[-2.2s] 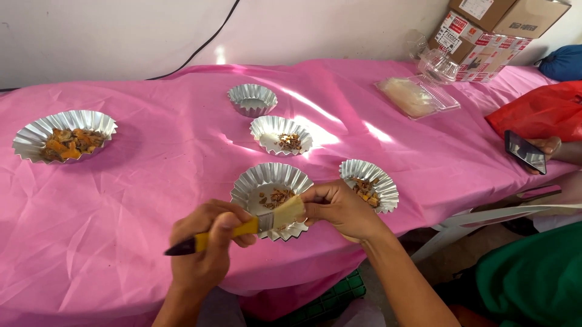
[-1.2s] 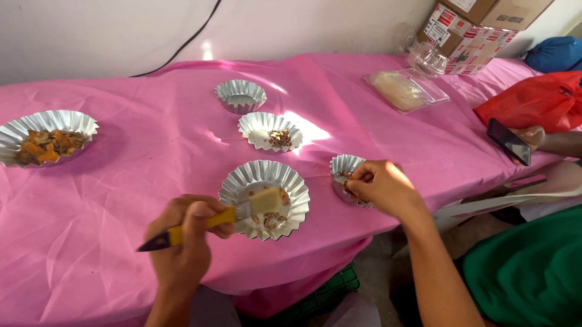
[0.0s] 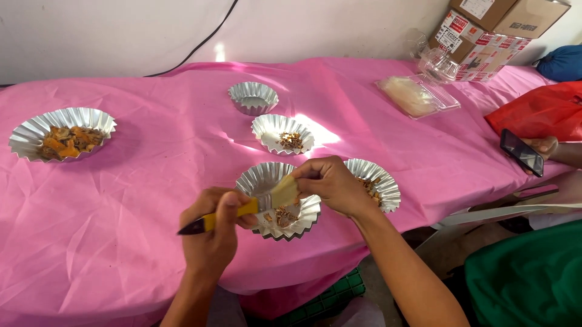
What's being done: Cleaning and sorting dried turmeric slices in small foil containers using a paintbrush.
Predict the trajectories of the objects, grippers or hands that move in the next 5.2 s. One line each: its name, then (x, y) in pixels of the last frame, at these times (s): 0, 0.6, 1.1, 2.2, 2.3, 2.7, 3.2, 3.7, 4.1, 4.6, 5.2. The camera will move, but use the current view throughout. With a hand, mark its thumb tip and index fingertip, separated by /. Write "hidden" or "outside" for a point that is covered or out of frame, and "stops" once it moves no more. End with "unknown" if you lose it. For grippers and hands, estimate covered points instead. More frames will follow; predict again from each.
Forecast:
yellow-handled paintbrush: (240, 210) (259, 219) (211, 213) (210, 215) (210, 216) (206, 219) (237, 213) (242, 210) (210, 210) (202, 208) (197, 210)
dried turmeric slice: hidden hidden hidden hidden hidden (292, 194) (297, 183) (305, 186) hidden hidden hidden
left hand: (226, 193)/(238, 203) (252, 201)/(263, 211) (195, 193)/(213, 205) (197, 197)/(213, 210) (197, 198)/(213, 211) (189, 200)/(208, 213) (220, 193)/(234, 203) (232, 192)/(246, 201) (195, 190)/(210, 201) (186, 189)/(203, 201) (181, 191)/(197, 204)
right hand: (291, 186)/(287, 181) (332, 186)/(331, 184) (296, 195)/(283, 200) (287, 206)/(291, 204) (285, 207)/(289, 205) (291, 191)/(290, 191) (294, 190)/(293, 186) (303, 191)/(301, 187) (370, 175)/(380, 181) (303, 199)/(300, 208) (303, 198)/(301, 204)

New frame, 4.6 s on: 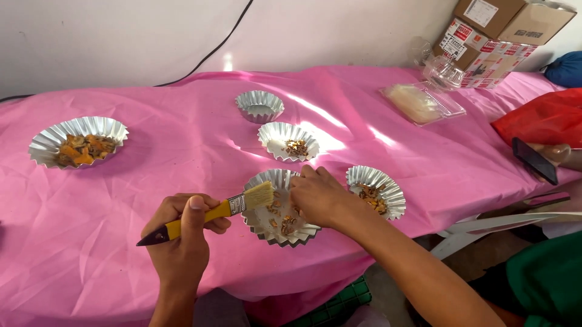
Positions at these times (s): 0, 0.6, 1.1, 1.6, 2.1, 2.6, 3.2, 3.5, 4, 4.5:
yellow-handled paintbrush: (210, 214) (205, 216) (205, 216) (225, 214) (247, 222) (226, 215) (222, 218) (211, 220) (194, 222) (209, 223)
left hand: (195, 196)/(211, 207) (191, 198)/(206, 210) (191, 199)/(208, 210) (217, 196)/(231, 205) (233, 201)/(244, 213) (217, 197)/(229, 207) (212, 201)/(223, 211) (196, 198)/(210, 212) (178, 203)/(195, 217) (193, 203)/(209, 217)
right hand: (308, 205)/(305, 214) (308, 205)/(306, 211) (296, 203)/(286, 206) (294, 192)/(292, 184) (299, 193)/(299, 185) (301, 196)/(299, 186) (335, 184)/(330, 178) (365, 180)/(361, 182) (362, 179)/(364, 189) (293, 196)/(290, 197)

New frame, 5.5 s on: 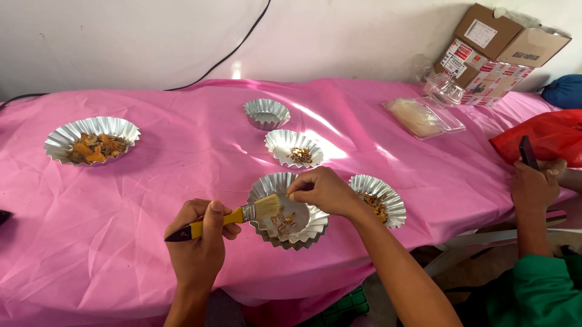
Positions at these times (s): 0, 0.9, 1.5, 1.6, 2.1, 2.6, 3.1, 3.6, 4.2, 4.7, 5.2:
yellow-handled paintbrush: (226, 219) (238, 214) (241, 213) (263, 220) (254, 220) (209, 215) (207, 217) (218, 217) (259, 215) (276, 217) (244, 221)
dried turmeric slice: (288, 195) (305, 191) (307, 203) (316, 196) hidden hidden hidden hidden hidden hidden hidden
dried turmeric slice: hidden hidden hidden hidden hidden hidden hidden (288, 206) (314, 192) (320, 193) hidden
left hand: (214, 201)/(225, 214) (230, 194)/(240, 207) (228, 195)/(241, 204) (248, 198)/(256, 214) (244, 196)/(250, 210) (197, 190)/(207, 211) (195, 192)/(205, 210) (206, 197)/(215, 213) (250, 195)/(257, 212) (265, 201)/(262, 220) (235, 205)/(240, 219)
right hand: (291, 197)/(288, 198) (308, 192)/(307, 189) (312, 197)/(313, 195) (314, 198)/(315, 194) (342, 200)/(341, 200) (336, 188)/(335, 186) (282, 225)/(288, 231) (285, 200)/(282, 200) (318, 194)/(315, 190) (323, 192)/(319, 191) (376, 198)/(376, 187)

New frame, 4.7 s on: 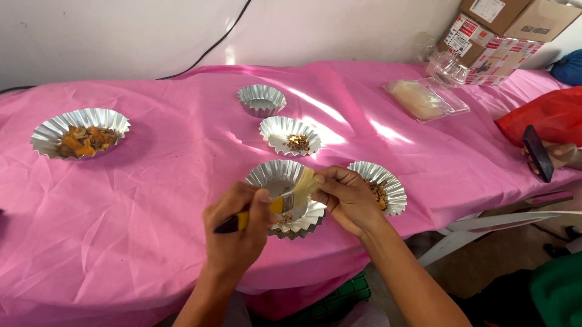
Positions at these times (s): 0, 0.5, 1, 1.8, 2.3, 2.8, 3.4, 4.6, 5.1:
yellow-handled paintbrush: (266, 208) (234, 212) (204, 216) (220, 213) (254, 205) (251, 215) (178, 220) (247, 219) (276, 211)
dried turmeric slice: hidden hidden hidden hidden hidden hidden hidden (300, 189) (332, 188)
left hand: (255, 191)/(252, 211) (223, 196)/(230, 211) (186, 199)/(197, 218) (206, 199)/(215, 212) (244, 193)/(251, 204) (242, 197)/(250, 216) (147, 204)/(165, 216) (234, 200)/(242, 213) (266, 198)/(269, 207)
right hand: (319, 180)/(314, 178) (374, 184)/(374, 173) (295, 195)/(286, 194) (297, 189)/(294, 192) (307, 189)/(306, 184) (372, 189)/(366, 192) (276, 189)/(294, 190) (299, 184)/(296, 182) (336, 187)/(335, 189)

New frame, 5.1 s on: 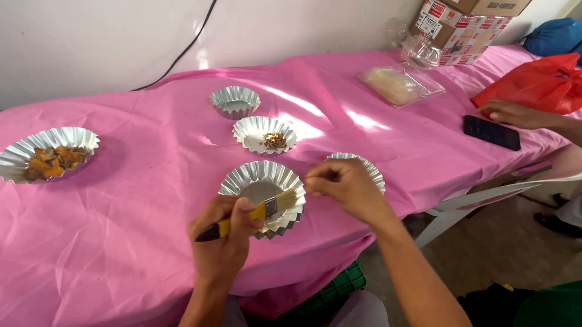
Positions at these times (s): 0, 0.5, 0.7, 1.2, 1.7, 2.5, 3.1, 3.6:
yellow-handled paintbrush: (249, 214) (192, 220) (199, 224) (178, 247) (117, 274) (87, 305) (206, 190) (244, 156)
large fluted foil container: (262, 198) (262, 198) (262, 196) (265, 194) (283, 100) (144, 161) stops
left hand: (236, 203)/(242, 211) (173, 206)/(186, 221) (183, 215)/(192, 226) (157, 239)/(171, 250) (70, 284)/(96, 289) (30, 319)/(62, 317) (204, 177)/(220, 172) (262, 153)/(251, 158)
right hand: (310, 184)/(310, 186) (312, 178)/(316, 186) (281, 182)/(298, 178) (292, 163)/(296, 169) (315, 104)/(316, 106) (190, 135)/(213, 125) (280, 219)/(284, 216) (291, 186)/(284, 187)

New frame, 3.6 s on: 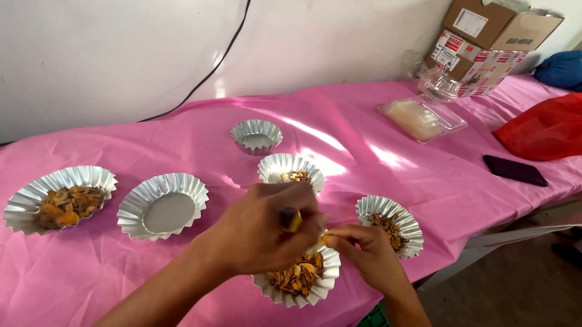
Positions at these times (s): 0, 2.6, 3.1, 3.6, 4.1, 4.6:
yellow-handled paintbrush: (296, 223) (255, 196) (237, 154) (281, 232) (276, 253) (290, 254)
dried turmeric slice: hidden hidden hidden (322, 261) (320, 260) (332, 280)
left hand: (317, 220)/(304, 224) (284, 183)/(273, 186) (263, 145)/(265, 155) (302, 226)/(288, 234) (296, 241)/(278, 247) (309, 247)/(298, 250)

